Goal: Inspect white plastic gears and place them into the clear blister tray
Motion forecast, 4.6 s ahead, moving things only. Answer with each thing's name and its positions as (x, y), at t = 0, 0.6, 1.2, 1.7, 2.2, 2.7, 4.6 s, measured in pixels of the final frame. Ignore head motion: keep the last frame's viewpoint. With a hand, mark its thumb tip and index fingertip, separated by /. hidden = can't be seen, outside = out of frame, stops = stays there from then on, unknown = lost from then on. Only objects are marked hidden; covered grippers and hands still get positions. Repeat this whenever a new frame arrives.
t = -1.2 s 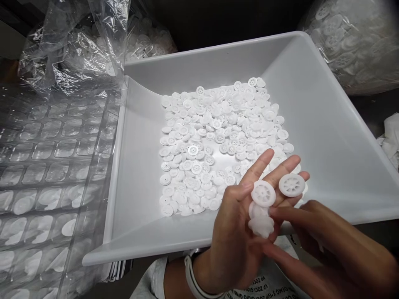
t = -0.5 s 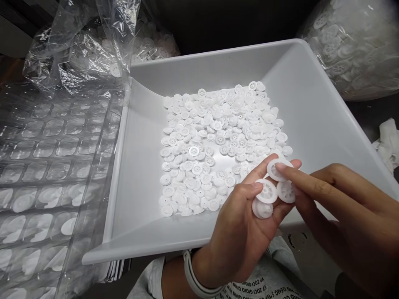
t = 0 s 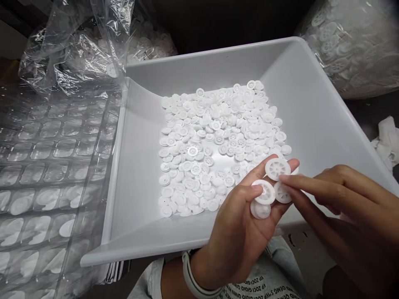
handful of white plastic gears: (272, 187) (265, 185) (263, 181) (263, 181) (261, 179) (262, 180) (255, 176)
left hand: (264, 184)/(281, 159) (257, 179)/(264, 156) (260, 181)/(260, 153) (259, 182)/(258, 152) (257, 181)/(254, 150) (256, 180)/(254, 151) (255, 171)/(249, 140)
right hand: (300, 194)/(284, 184) (278, 221)/(277, 204) (272, 210)/(269, 204) (277, 204)/(276, 204) (270, 212)/(276, 188) (269, 214)/(271, 190) unknown

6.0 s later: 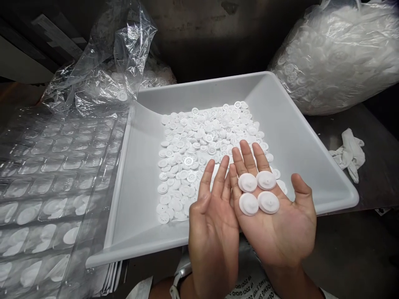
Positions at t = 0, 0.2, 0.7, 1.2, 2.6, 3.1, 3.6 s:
handful of white plastic gears: (258, 192) (261, 198) (266, 199) (274, 195) hidden (272, 192) (231, 194)
left hand: (209, 183)/(212, 158) (234, 195)/(223, 164) (242, 190)/(233, 162) (274, 200)/(275, 172) (102, 24)/(98, 27) unknown
right hand: (295, 175)/(258, 145) (295, 180)/(265, 146) (291, 186)/(268, 145) (287, 173)/(249, 152) unknown

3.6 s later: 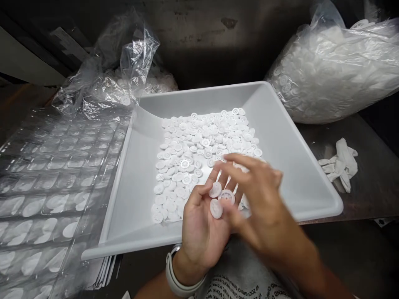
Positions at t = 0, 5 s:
left hand: (214, 181)/(222, 163) (225, 195)/(227, 170)
right hand: (225, 197)/(219, 164) (248, 202)/(242, 179)

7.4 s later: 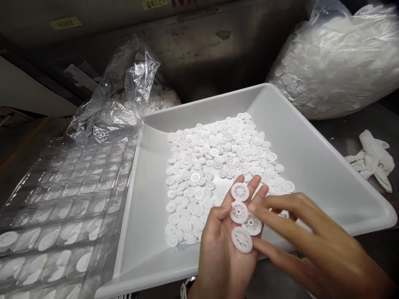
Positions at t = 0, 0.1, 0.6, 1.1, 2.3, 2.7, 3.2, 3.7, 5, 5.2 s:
handful of white plastic gears: (243, 217) (244, 215) (248, 207) (252, 205) (247, 203) (247, 203) (253, 206) (255, 209) stops
left hand: (233, 200)/(240, 177) (236, 200)/(243, 178) (240, 202)/(244, 181) (242, 204)/(245, 180) (235, 198)/(241, 178) (228, 193)/(237, 178) (236, 196)/(242, 179) (242, 196)/(254, 179) (239, 203)/(254, 180) (236, 202)/(253, 179)
right hand: (265, 232)/(250, 219) (264, 236)/(248, 226) (272, 236)/(260, 223) (286, 253)/(267, 234) (275, 239)/(260, 230) (272, 237)/(261, 229) (255, 222)/(250, 207) (255, 226)/(250, 209) (266, 233)/(259, 216) (270, 229)/(272, 202)

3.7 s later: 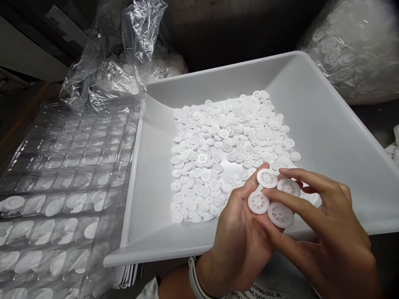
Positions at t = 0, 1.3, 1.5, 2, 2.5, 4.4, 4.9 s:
handful of white plastic gears: (274, 196) (277, 199) (276, 199) (275, 198) hidden (250, 213) (256, 206)
left hand: (259, 181)/(275, 164) (255, 188)/(273, 165) (253, 186)/(272, 164) (251, 187)/(270, 163) (367, 250)/(327, 172) (242, 182)/(270, 160) (240, 179)/(255, 158)
right hand: (271, 213)/(269, 196) (284, 222)/(282, 204) (289, 219)/(303, 191) (289, 222)/(312, 182) unknown

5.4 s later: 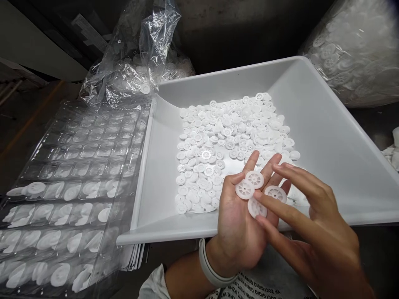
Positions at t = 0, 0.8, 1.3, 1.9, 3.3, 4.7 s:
handful of white plastic gears: (257, 193) (262, 195) (268, 199) (267, 195) (269, 184) (276, 187)
left hand: (246, 171)/(258, 153) (254, 174)/(264, 153) (263, 181)/(277, 157) (260, 177)/(270, 156) (261, 178)/(261, 156) (258, 182)/(274, 155)
right hand: (264, 216)/(259, 200) (276, 207)/(269, 187) (276, 196)/(273, 179) (284, 211)/(282, 193) (304, 230)/(283, 210) unknown

